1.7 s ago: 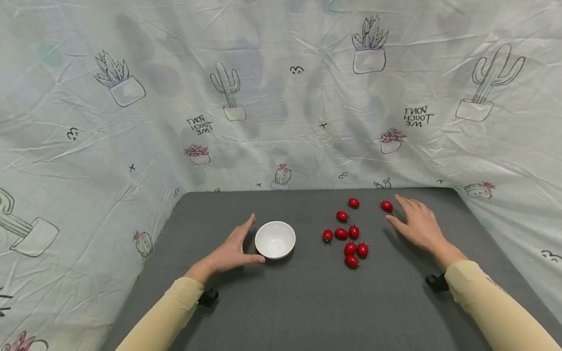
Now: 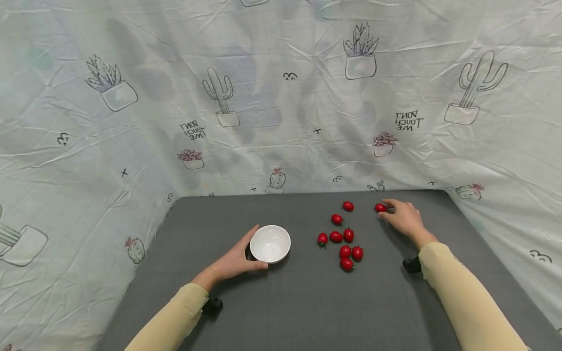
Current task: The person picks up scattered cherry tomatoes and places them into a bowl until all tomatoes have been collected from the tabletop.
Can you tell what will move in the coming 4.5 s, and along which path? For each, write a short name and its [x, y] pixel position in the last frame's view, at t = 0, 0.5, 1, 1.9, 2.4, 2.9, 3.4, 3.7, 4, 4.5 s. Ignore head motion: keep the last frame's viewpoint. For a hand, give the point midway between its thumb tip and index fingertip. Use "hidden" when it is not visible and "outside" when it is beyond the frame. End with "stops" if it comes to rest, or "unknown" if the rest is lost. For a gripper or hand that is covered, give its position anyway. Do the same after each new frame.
red cherry tomato: [380, 208] [380, 206] [380, 207] [373, 201] [339, 204] [310, 218] [290, 228] [284, 231] [281, 233] [275, 236]
right hand: [381, 208] [381, 207] [382, 207] [374, 203] [339, 206] [309, 220] [288, 230] [282, 234] [279, 235] [272, 238]

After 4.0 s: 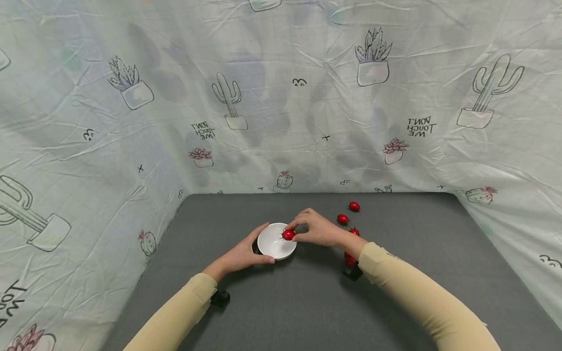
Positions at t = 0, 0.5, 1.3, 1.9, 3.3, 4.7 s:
right hand: [286, 236] [280, 239] [280, 238] [299, 228] [354, 205] [357, 204]

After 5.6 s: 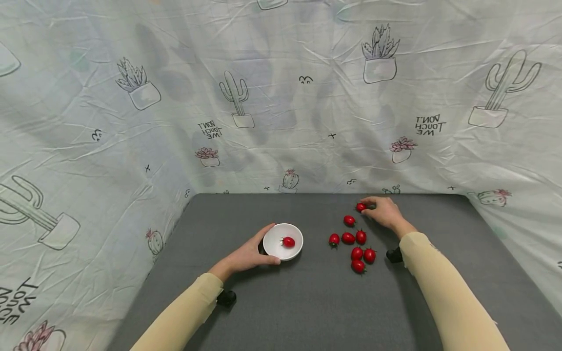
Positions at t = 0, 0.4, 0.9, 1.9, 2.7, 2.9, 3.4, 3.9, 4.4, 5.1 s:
red cherry tomato: [361, 207] [361, 207] [360, 205] [334, 217] [313, 243] [307, 248] [297, 255] stops
right hand: [361, 207] [361, 207] [359, 204] [331, 219] [310, 244] [303, 249] [294, 257] [295, 257] [301, 251] [328, 237]

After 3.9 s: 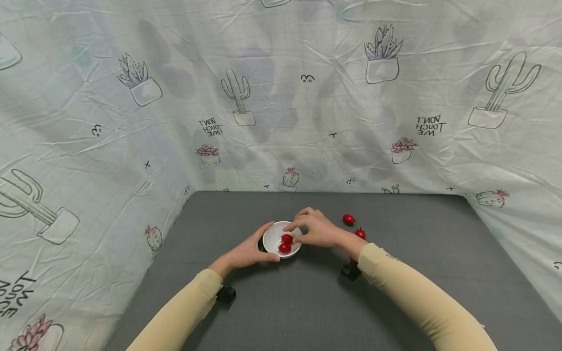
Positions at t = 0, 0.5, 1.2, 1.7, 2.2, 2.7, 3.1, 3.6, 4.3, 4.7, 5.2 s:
red cherry tomato: [349, 219] [349, 219] [349, 219] [349, 219] [349, 219] [349, 219] [349, 219] [347, 217] [348, 217] [347, 212] [341, 207]
right hand: [286, 237] [292, 232] [317, 222] [337, 212] [343, 212] [346, 211] [347, 215] [346, 215] [345, 218] [344, 214] [338, 208]

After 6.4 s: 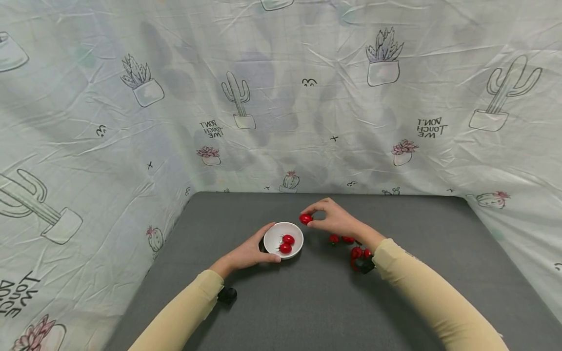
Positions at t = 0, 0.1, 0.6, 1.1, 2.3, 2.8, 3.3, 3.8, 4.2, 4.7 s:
red cherry tomato: [306, 218] [303, 219] [291, 223] [285, 230] [282, 241] stops
right hand: [302, 221] [299, 222] [287, 225] [283, 228] [303, 216] [321, 216] [338, 223] [360, 237] [371, 247] [374, 257]

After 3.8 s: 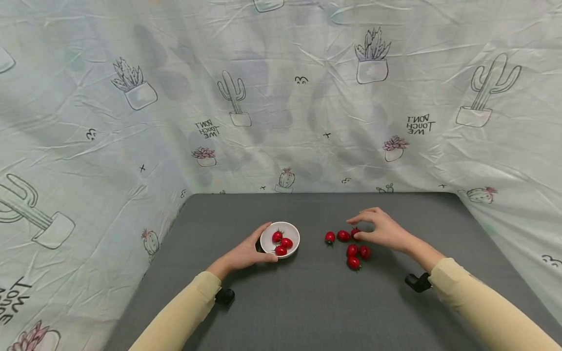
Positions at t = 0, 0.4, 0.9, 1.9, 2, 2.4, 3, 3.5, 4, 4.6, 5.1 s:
red cherry tomato: [364, 252] [364, 252] [364, 252] [364, 252] [364, 252] [366, 253] [368, 240] [352, 230] [327, 225] [307, 224] [295, 223]
right hand: [350, 231] [360, 241] [363, 250] [362, 253] [362, 253] [363, 254] [365, 242] [349, 233] [324, 228] [301, 225] [290, 225]

